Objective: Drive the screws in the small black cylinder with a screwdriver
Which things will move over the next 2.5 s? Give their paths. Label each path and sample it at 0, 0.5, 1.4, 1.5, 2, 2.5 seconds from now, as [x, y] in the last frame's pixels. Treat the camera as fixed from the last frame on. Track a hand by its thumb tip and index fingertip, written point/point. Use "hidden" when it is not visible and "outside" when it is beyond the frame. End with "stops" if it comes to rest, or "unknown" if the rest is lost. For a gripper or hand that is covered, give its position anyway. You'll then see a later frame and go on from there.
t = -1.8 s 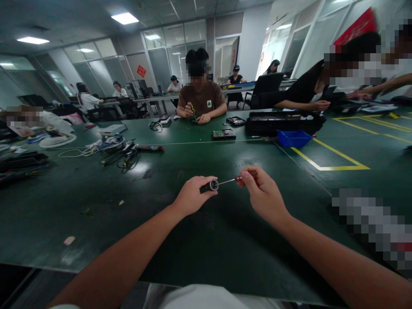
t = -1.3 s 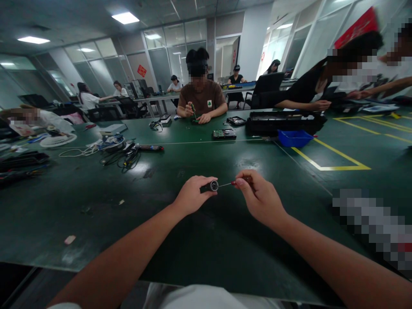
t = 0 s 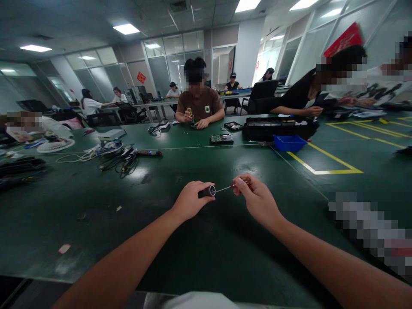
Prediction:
small black cylinder with silver rim: [208, 191] [208, 195] [209, 194] [207, 192] [199, 191] [216, 219]
small round metal cap: hidden hidden [222, 208] [221, 217] stops
left hand: [213, 198]/[215, 185] [215, 202]/[216, 188] [214, 202]/[216, 189] [213, 198]/[214, 186] [214, 194]/[210, 194] [222, 224]/[225, 218]

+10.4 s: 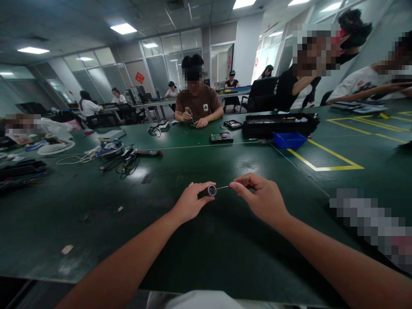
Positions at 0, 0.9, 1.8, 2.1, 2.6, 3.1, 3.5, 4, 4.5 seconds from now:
right hand: [232, 184]/[234, 185] [233, 186]/[226, 176] [231, 188]/[227, 182] [232, 184]/[228, 187] [234, 184]/[228, 180] [232, 186]/[226, 178] [233, 183]/[228, 179] stops

